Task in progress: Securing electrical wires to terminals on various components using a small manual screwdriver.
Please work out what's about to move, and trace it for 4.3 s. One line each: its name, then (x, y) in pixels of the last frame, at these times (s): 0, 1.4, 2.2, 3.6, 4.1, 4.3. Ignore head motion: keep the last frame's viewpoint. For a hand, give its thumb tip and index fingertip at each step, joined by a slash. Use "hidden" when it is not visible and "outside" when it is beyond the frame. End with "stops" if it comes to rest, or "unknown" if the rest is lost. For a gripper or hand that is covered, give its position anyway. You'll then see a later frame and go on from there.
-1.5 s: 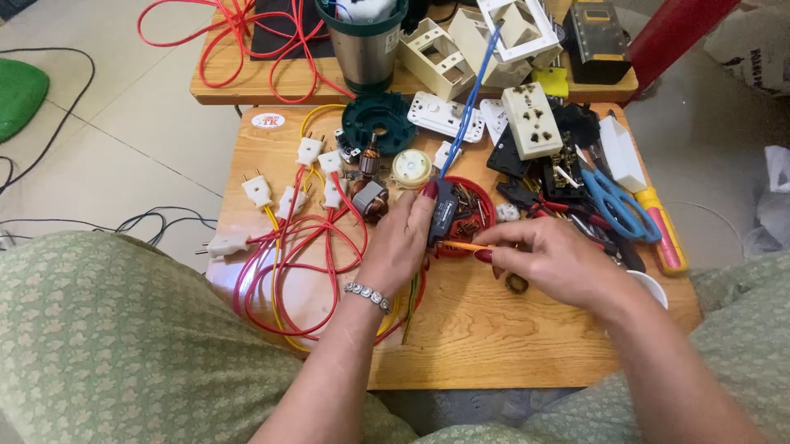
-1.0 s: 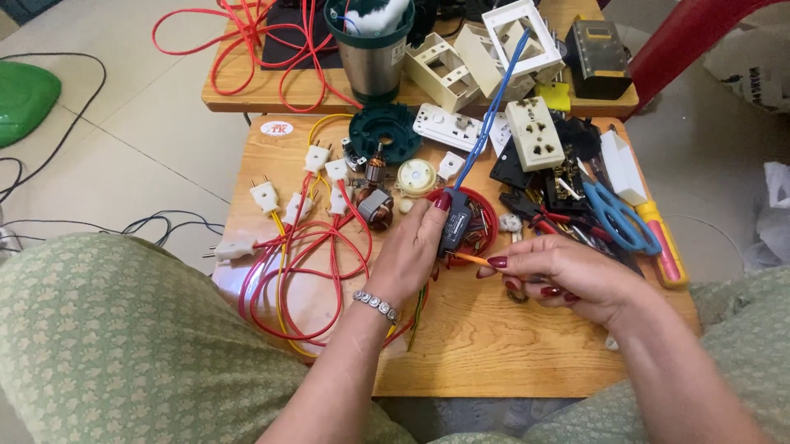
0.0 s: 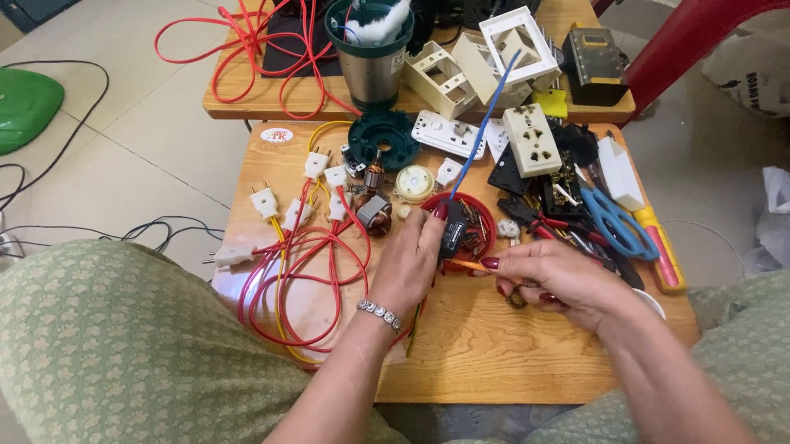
black circuit breaker with blue and yellow wires: (452, 229) (430, 203) (437, 211) (425, 199) stops
small orange screwdriver: (474, 265) (472, 239) (473, 245) (465, 236) (477, 237) (487, 238)
short green-yellow wire: (416, 318) (427, 280) (430, 290) (450, 276) stops
left hand: (437, 211)/(439, 230) (403, 172)/(432, 200) (417, 189)/(433, 194) (399, 185)/(427, 195) (397, 184)/(433, 202) (399, 184)/(438, 193)
right hand: (496, 266)/(487, 276) (497, 249)/(485, 242) (501, 256)/(487, 254) (452, 267)/(448, 263) (492, 260)/(478, 248) (519, 259)/(501, 240)

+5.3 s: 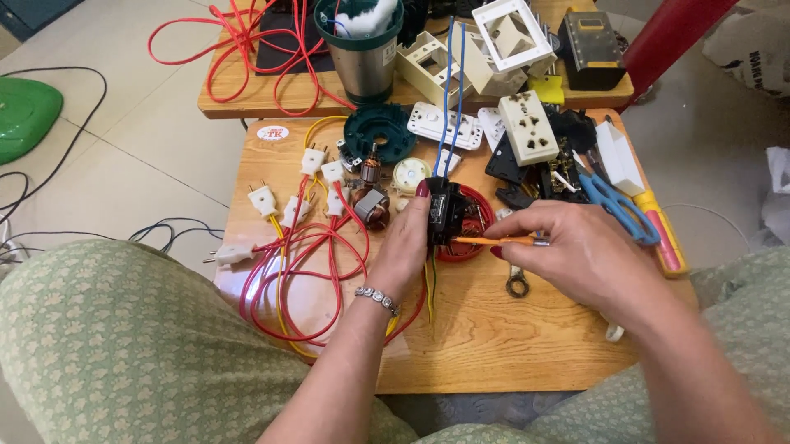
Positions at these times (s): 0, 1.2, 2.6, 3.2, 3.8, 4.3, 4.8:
black circuit breaker with blue and yellow wires: (443, 212) (431, 210) (432, 220) (419, 193) (413, 194) (403, 185) (401, 190)
small orange screwdriver: (488, 241) (468, 248) (463, 259) (501, 242) (461, 232) (476, 221) (451, 244)
short green-yellow wire: (433, 281) (416, 286) (412, 305) (419, 269) (441, 272) (433, 251) (427, 256)
left hand: (419, 190)/(444, 213) (410, 185)/(425, 193) (412, 203)/(432, 221) (387, 175)/(425, 188) (382, 182)/(390, 174) (368, 176)/(394, 165) (376, 179)/(384, 172)
right hand: (504, 251)/(497, 241) (489, 260)/(469, 248) (479, 270)/(461, 259) (492, 266)/(483, 253) (438, 257)/(436, 256) (445, 239)/(445, 240) (427, 271)/(432, 265)

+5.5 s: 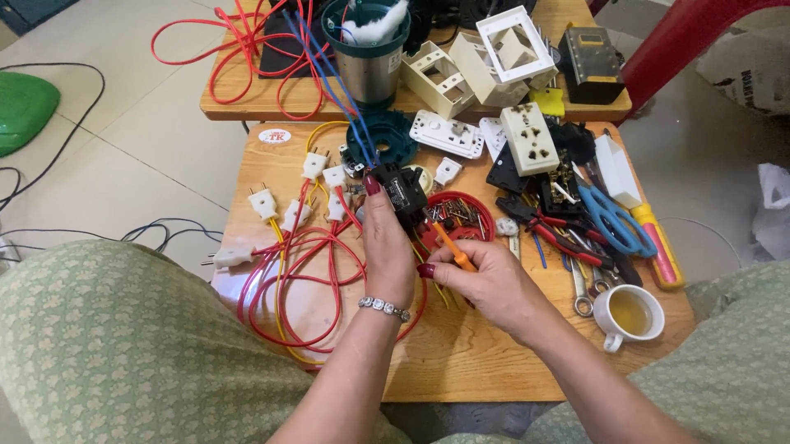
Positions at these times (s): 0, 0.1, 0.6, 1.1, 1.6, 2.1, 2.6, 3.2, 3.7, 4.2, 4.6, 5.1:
black circuit breaker with blue and yellow wires: (401, 195) (396, 196) (402, 181) (408, 186) (418, 180) (407, 190) (420, 189) (418, 190) (428, 194) (439, 197) (447, 200) (448, 205)
small orange screwdriver: (451, 244) (445, 248) (468, 234) (502, 208) (476, 222) (449, 253) (486, 212) (460, 235) (464, 235) (464, 234) (471, 236) (475, 240)
short green-yellow wire: (430, 264) (425, 263) (436, 248) (460, 222) (441, 237) (454, 229) (451, 248) (438, 248) (430, 264) (426, 271) hidden hidden
left hand: (365, 184)/(402, 193) (364, 180)/(404, 191) (374, 161)/(407, 173) (377, 177)/(420, 181) (417, 190)/(412, 180) (404, 190)/(407, 193) (414, 189)/(429, 205) (390, 193)/(433, 201) (400, 187)/(437, 198) (411, 187)/(440, 206) (425, 194)/(435, 233) (431, 207)/(444, 238)
right hand: (430, 273)/(430, 272) (426, 279)/(428, 279) (444, 263)/(441, 257) (463, 234)/(465, 217) (453, 258)/(451, 237) (446, 287)/(445, 278) (499, 240)/(489, 216) (491, 251)/(471, 234) (495, 246)/(477, 233) (495, 243)/(476, 233) (500, 247)/(481, 237) (501, 253)/(481, 240)

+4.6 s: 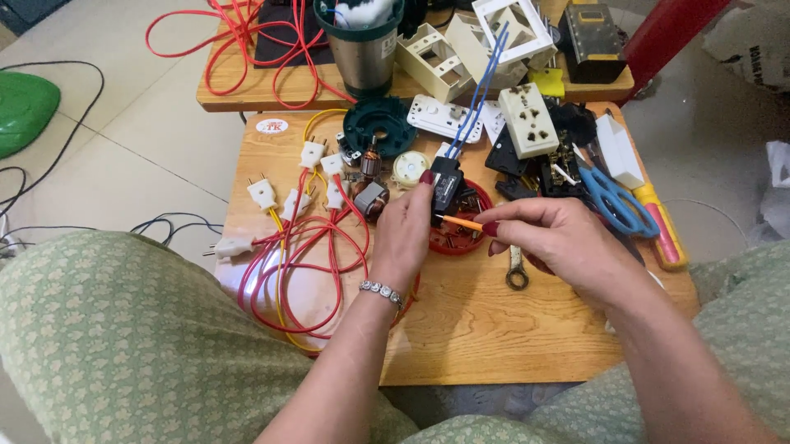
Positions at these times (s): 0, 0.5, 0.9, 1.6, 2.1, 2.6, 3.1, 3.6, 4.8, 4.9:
black circuit breaker with blue and yellow wires: (444, 187) (445, 193) (442, 194) (443, 205) (442, 202) (441, 201) (443, 204) (441, 203) (436, 196) (433, 196)
left hand: (423, 182)/(434, 222) (429, 195)/(442, 227) (426, 195)/(438, 225) (426, 206)/(439, 229) (425, 203)/(439, 225) (423, 202)/(438, 224) (424, 196)/(440, 212) (422, 204)/(441, 218) (425, 196)/(433, 188) (420, 194)/(427, 187)
right hand: (498, 234)/(480, 224) (500, 239)/(479, 228) (493, 243)/(477, 225) (497, 244)/(484, 234) (501, 250)/(485, 238) (499, 245)/(483, 236) (502, 236)/(488, 237) (498, 239)/(484, 231) (497, 237)/(480, 232) (489, 238)/(476, 231)

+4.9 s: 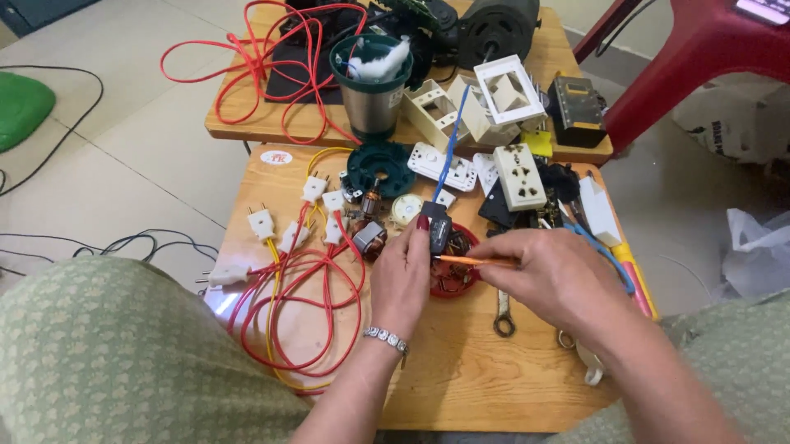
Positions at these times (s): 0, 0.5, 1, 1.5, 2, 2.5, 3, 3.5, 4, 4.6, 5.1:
black circuit breaker with blue and yellow wires: (436, 229) (422, 209) (410, 198) (430, 209) (431, 214) (429, 215) (431, 215) (436, 216) stops
small orange screwdriver: (473, 260) (471, 267) (479, 270) (479, 258) (487, 256) (486, 254) (489, 253) (492, 252) (491, 248) (486, 252) (476, 254)
short green-yellow wire: hidden (420, 275) (426, 263) (448, 260) (466, 258) (462, 260) (461, 259) (465, 266) (462, 262) stops
left hand: (425, 228)/(429, 219) (399, 193)/(432, 217) (391, 187)/(418, 205) (419, 199)/(427, 199) (423, 205)/(436, 221) (421, 203)/(435, 218) (422, 203)/(439, 220) (427, 207)/(440, 222) (428, 209)/(443, 228) (433, 214)/(441, 227) (427, 205)/(445, 218)
right hand: (488, 275)/(475, 266) (451, 293)/(441, 278) (463, 304)/(458, 296) (448, 289)/(442, 288) (476, 289)/(472, 294) (476, 284)/(469, 290) (476, 282)/(472, 287) (476, 283)/(472, 285) (469, 276)/(466, 274) (471, 285)/(466, 284) (469, 281)/(459, 284)

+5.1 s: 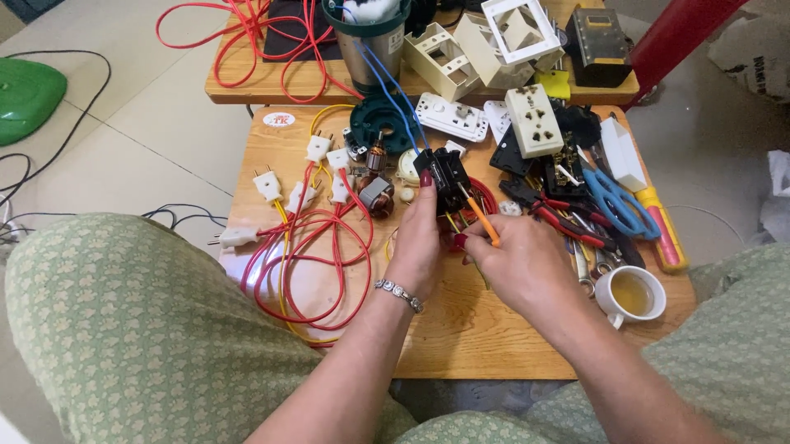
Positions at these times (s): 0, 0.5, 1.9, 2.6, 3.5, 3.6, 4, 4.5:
black circuit breaker with blue and yellow wires: (442, 180) (431, 183) (424, 183) (437, 196) (442, 202) stops
small orange screwdriver: (481, 218) (464, 224) (489, 207) (489, 220) (485, 229) (486, 229) (487, 231) (479, 236)
short green-yellow wire: (464, 224) (443, 234) (419, 266) (423, 275) (424, 283) (424, 284) (424, 283) hidden
left hand: (429, 172)/(451, 186) (400, 170)/(435, 180) (402, 166)/(426, 176) (410, 183)/(425, 223) (415, 184)/(434, 227) (417, 188)/(436, 224) (421, 188)/(437, 227) (421, 197)/(432, 225)
right hand: (474, 246)/(465, 250) (450, 252)/(449, 244) (504, 239)/(483, 203) (510, 231)/(508, 226) (499, 241)/(500, 230) (502, 241)/(501, 230) (503, 242)/(504, 232) (497, 247)/(493, 236)

